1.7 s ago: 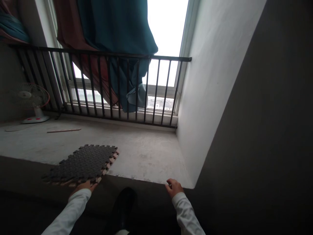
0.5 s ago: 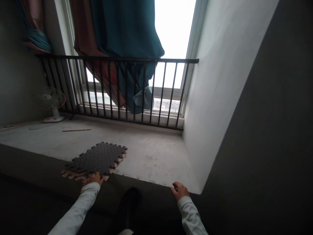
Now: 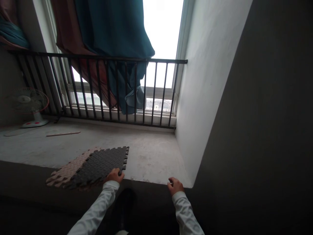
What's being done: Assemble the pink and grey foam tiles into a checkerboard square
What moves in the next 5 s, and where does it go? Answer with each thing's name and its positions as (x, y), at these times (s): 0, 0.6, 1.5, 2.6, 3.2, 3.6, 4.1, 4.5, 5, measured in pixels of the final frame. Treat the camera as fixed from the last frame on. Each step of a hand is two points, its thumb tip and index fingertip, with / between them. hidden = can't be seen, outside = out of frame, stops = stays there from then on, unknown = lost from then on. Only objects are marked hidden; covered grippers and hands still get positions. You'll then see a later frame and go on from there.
grey foam tile: (102, 164) (163, 169) (166, 167) (166, 167) (166, 167) (167, 167) (169, 168) (170, 168) (167, 168)
pink foam tile: (71, 170) (71, 170) (71, 170) hidden (88, 167) (90, 167) (139, 162) (140, 160) (136, 154)
left hand: (121, 172)/(120, 173) (163, 193)/(162, 177) (148, 185)/(149, 178) unknown
right hand: (169, 183)/(167, 180) (184, 185)/(182, 182) (173, 188)/(174, 185) (171, 185)/(173, 181) (173, 185)/(176, 180) (173, 184)/(175, 180) (172, 186)/(174, 181) (174, 189)/(177, 180) (169, 188)/(174, 178)

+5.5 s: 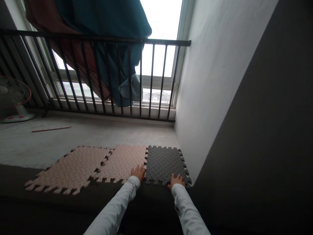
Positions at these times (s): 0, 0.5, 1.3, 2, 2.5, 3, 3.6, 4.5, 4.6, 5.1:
left hand: (143, 178)/(146, 171) (142, 177)/(145, 171) (143, 176)/(145, 169) (144, 175)/(145, 167) (115, 166)/(107, 165) (114, 166)/(108, 160) (134, 163)/(133, 156) (151, 160)/(148, 155) (152, 158)/(148, 153) (153, 152)/(149, 147)

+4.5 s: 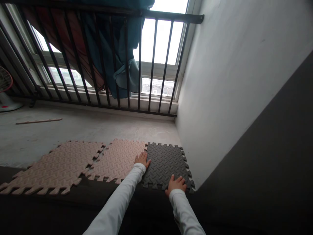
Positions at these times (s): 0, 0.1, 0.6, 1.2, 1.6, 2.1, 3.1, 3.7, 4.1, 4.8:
pink foam tile: (57, 166) (57, 166) (57, 166) (57, 166) (61, 164) (56, 166) (153, 159) (156, 152) (159, 145) (162, 135)
left hand: (150, 159)/(147, 153) (150, 157)/(147, 151) (151, 149)/(148, 143) (127, 152)/(125, 145) (76, 182)/(69, 175) (65, 187)/(71, 185) (163, 182)/(164, 166) (122, 175)/(115, 165) (122, 176)/(115, 166) unknown

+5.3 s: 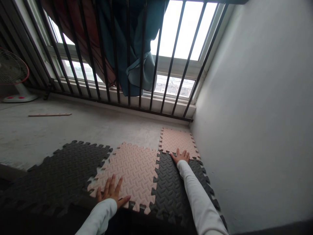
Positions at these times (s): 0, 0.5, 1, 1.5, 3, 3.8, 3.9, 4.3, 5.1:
grey foam tile: (60, 175) (60, 175) (60, 175) (60, 175) (60, 175) (86, 155) (90, 153) (99, 146) (144, 136)
right hand: (171, 153)/(179, 150) (159, 159)/(164, 151) (161, 158)/(168, 152) (178, 157)/(186, 156) (154, 168)/(157, 160) (188, 196)/(188, 184) (187, 192)/(189, 179) (184, 182)/(187, 162) (185, 184)/(185, 161)

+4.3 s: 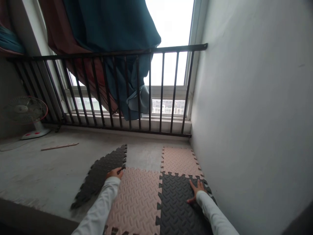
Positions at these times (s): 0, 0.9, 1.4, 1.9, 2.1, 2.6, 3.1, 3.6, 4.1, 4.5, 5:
grey foam tile: (103, 172) (146, 156) (147, 156) (147, 156) stops
left hand: (121, 171)/(121, 168) (161, 169)/(161, 169) (161, 170)/(162, 171) unknown
right hand: (189, 204)/(190, 181) (190, 207)/(189, 180) (191, 206)/(189, 179) (191, 206)/(189, 179) (190, 206)/(188, 179) (187, 204)/(189, 179) (189, 206)/(189, 179) (190, 204)/(189, 179) (183, 191)/(185, 176) (157, 159)/(162, 153) (157, 155)/(162, 152)

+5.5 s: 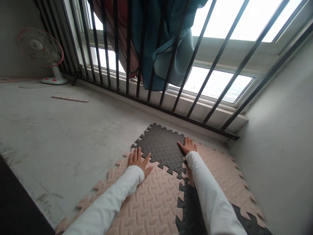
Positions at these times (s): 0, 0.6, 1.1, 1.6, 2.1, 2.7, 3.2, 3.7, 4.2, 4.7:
left hand: (152, 166)/(149, 154) (152, 166)/(147, 152) (151, 165)/(147, 153) outside unknown
right hand: (179, 142)/(187, 138) (179, 143)/(187, 140) outside/(201, 208) outside unknown

